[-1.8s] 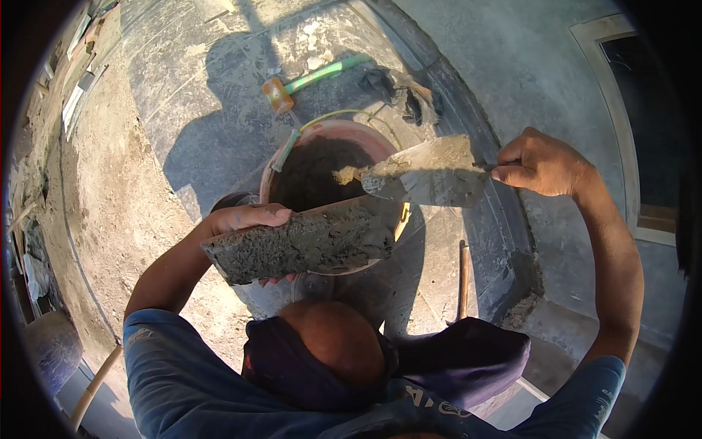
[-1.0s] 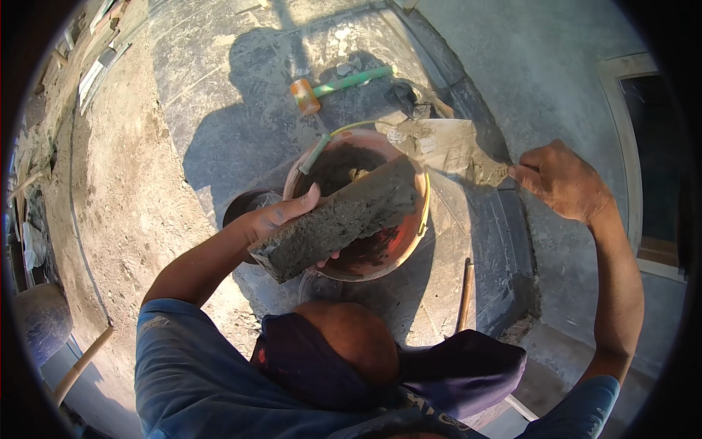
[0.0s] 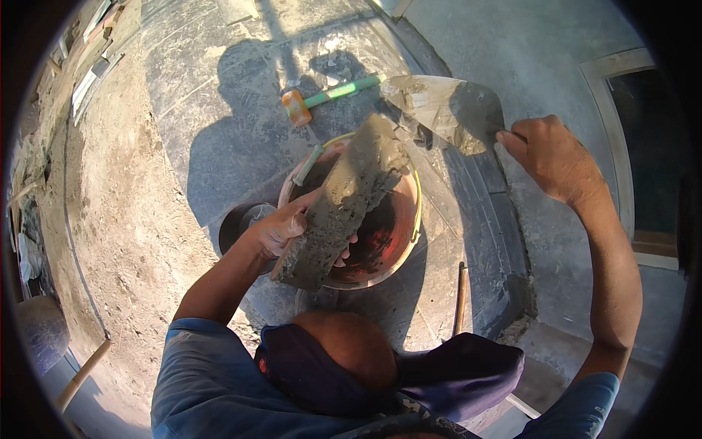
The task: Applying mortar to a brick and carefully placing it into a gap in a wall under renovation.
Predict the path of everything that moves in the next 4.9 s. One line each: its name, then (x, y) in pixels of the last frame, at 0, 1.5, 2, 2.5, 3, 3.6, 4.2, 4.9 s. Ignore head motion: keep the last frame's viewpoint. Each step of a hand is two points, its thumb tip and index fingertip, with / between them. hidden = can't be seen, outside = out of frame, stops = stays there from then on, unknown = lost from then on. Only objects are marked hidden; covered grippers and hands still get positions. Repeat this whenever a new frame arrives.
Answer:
mortar-coated flat brick tile: (340, 203) (341, 232) (335, 214) (557, 282) (523, 338) (512, 313) (516, 298) (514, 312)
steel trowel with wooden handle: (450, 112) (436, 163) (399, 193) (371, 215) stops
left hand: (300, 220)/(355, 197) (297, 189)/(348, 236) (268, 168)/(348, 213) (560, 240)/(547, 290) (533, 313)/(524, 346) (506, 300)/(510, 296) (517, 282)/(507, 279) (506, 315)/(512, 297)
right hand: (502, 143)/(523, 159) (491, 172)/(508, 190) (399, 220)/(405, 213) (557, 320)/(560, 283) (520, 352)/(526, 337) (514, 329)/(513, 321) (520, 311)/(518, 310) (518, 329)/(518, 317)

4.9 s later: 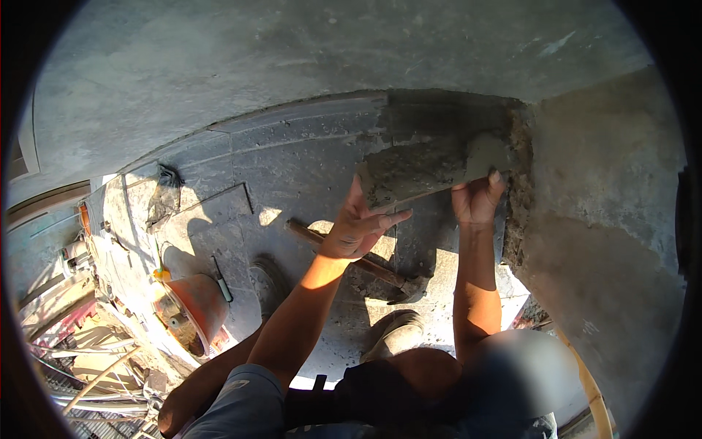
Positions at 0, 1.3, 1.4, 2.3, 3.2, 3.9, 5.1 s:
mortar-coated flat brick tile: (433, 167) (106, 354) (113, 349) (142, 367) (151, 371) (153, 372) (176, 356)
steel trowel with wooden handle: (188, 307) (188, 307) (192, 314) (143, 332) (159, 341) (167, 337) (206, 323)
left hand: (383, 220)/(382, 164) (101, 370)/(88, 328) (118, 370)/(103, 327) (139, 362)/(130, 348) (159, 386)/(136, 354) (160, 386)/(140, 358) (175, 365)/(171, 340)
right hand: (496, 172)/(485, 143) (172, 309)/(166, 290) (188, 316)/(179, 297) (171, 361)/(153, 348) (163, 363)/(162, 350) (159, 349)/(158, 340) (208, 332)/(211, 325)

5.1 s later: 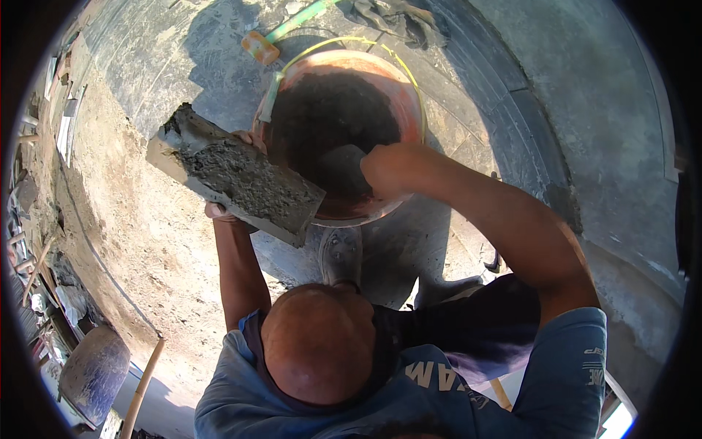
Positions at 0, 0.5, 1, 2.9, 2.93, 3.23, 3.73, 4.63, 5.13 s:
mortar-coated flat brick tile: (235, 176) (240, 183) (229, 161) (247, 162) (247, 161) (253, 153) (244, 128) (202, 113) (190, 116)
steel trowel with wooden handle: (347, 170) (340, 164) (401, 143) (408, 171) (406, 175) (388, 176) (406, 226) (412, 124) (386, 140)
left hand: (223, 195)/(245, 139) (220, 214)/(247, 141) (211, 208)/(234, 100) (191, 212)/(284, 59) (193, 213)/(285, 64) (210, 195)/(309, 79) (189, 176)/(279, 69) (238, 135)/(199, 69) (233, 129)/(178, 67)
right hand: (383, 192)/(386, 185) (378, 188)/(379, 183) (442, 214)/(449, 183) (497, 204)/(486, 209) (491, 206)/(478, 211) (478, 206)/(464, 218) (489, 230)/(486, 236) (453, 219)/(455, 208) (442, 216)/(432, 207)

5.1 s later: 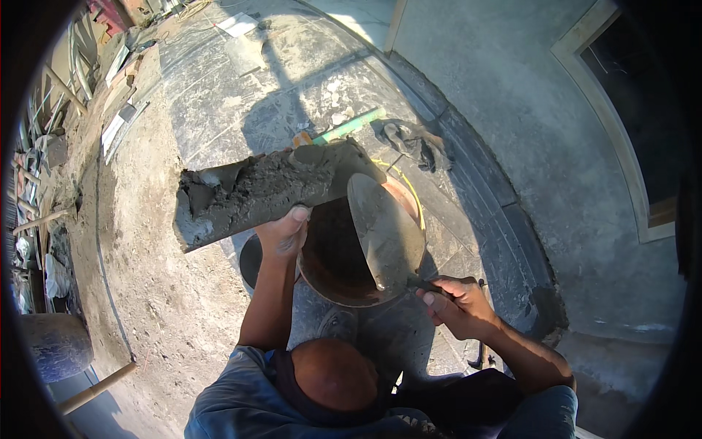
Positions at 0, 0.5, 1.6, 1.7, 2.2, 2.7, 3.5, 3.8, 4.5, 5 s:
mortar-coated flat brick tile: (274, 192) (267, 197) (552, 261) (578, 293) (591, 349) (570, 335) (540, 312) (541, 308) stops
steel trowel with wooden handle: (388, 239) (369, 231) hidden hidden hidden hidden hidden hidden hidden hidden
left hand: (304, 211)/(268, 154) (293, 223)/(258, 162) (524, 232)/(546, 255) (565, 260)/(564, 298) (584, 331)/(577, 357) (561, 330)/(559, 345) (542, 301)/(533, 298) (540, 296)/(531, 291) (535, 295)/(529, 293) (542, 291)/(533, 289)
right hand: (422, 296)/(416, 293) (418, 285)/(416, 273) (554, 284)/(536, 267) (573, 303)/(557, 279) (579, 343)/(581, 321) (570, 344)/(568, 328) (552, 329)/(544, 324) (555, 324)/(544, 323) stops

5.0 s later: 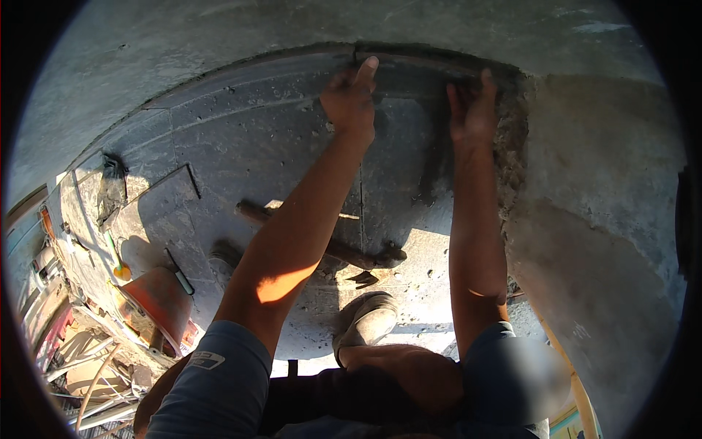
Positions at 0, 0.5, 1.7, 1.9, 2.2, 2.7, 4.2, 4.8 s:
mortar-coated flat brick tile: (428, 71) (427, 74) (435, 72) (436, 73) (435, 70) (425, 78) (439, 84) (437, 83)
claw hammer with wooden handle: (329, 246) (329, 246) (338, 249) (335, 243) (364, 253) (471, 229) (453, 183) (445, 177)
left hand: (376, 62)/(366, 71) (370, 58)/(362, 66) (372, 51)/(352, 56) (370, 48)/(343, 50) (368, 45)/(343, 46) (354, 122)/(334, 120) (369, 57)/(363, 69) (371, 60)/(364, 69)
right hand: (486, 72)/(477, 81) (475, 73)/(471, 84) (365, 278)/(397, 246) (366, 270)/(388, 249) (399, 283)/(408, 271) (496, 284)/(494, 284) (439, 249)/(427, 252) (432, 249)/(424, 251)

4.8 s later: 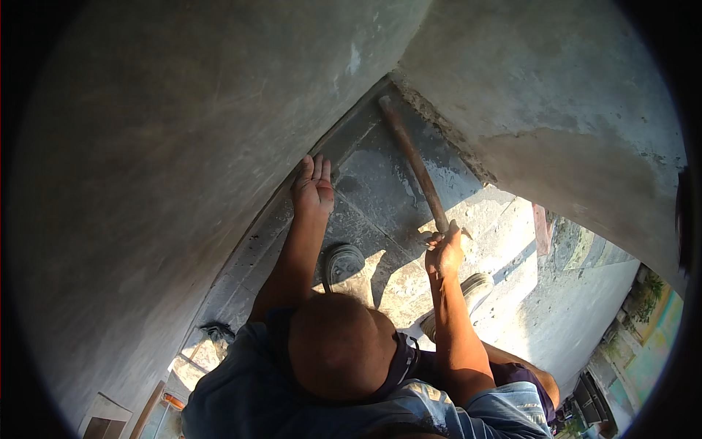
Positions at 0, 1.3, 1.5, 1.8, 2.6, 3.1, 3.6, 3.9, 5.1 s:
claw hammer with wooden handle: (419, 170) (407, 170) (406, 170) (407, 170) (414, 165) (409, 168) (394, 196) (384, 199) (410, 175)
left hand: (305, 156)/(309, 155) (304, 155)/(307, 154) (304, 155)/(307, 153) (305, 155)/(307, 155) (303, 153)/(307, 153) (302, 158)/(305, 156) (308, 183)/(301, 167) (304, 182)/(302, 168) (297, 184)/(292, 163)
right hand: (452, 222)/(449, 227) (447, 224)/(441, 229) (445, 224)/(442, 230) (444, 223)/(442, 230) (448, 219)/(444, 223) (445, 221)/(441, 225) (438, 242)/(436, 249) (428, 244)/(428, 251) (437, 226)/(435, 231)

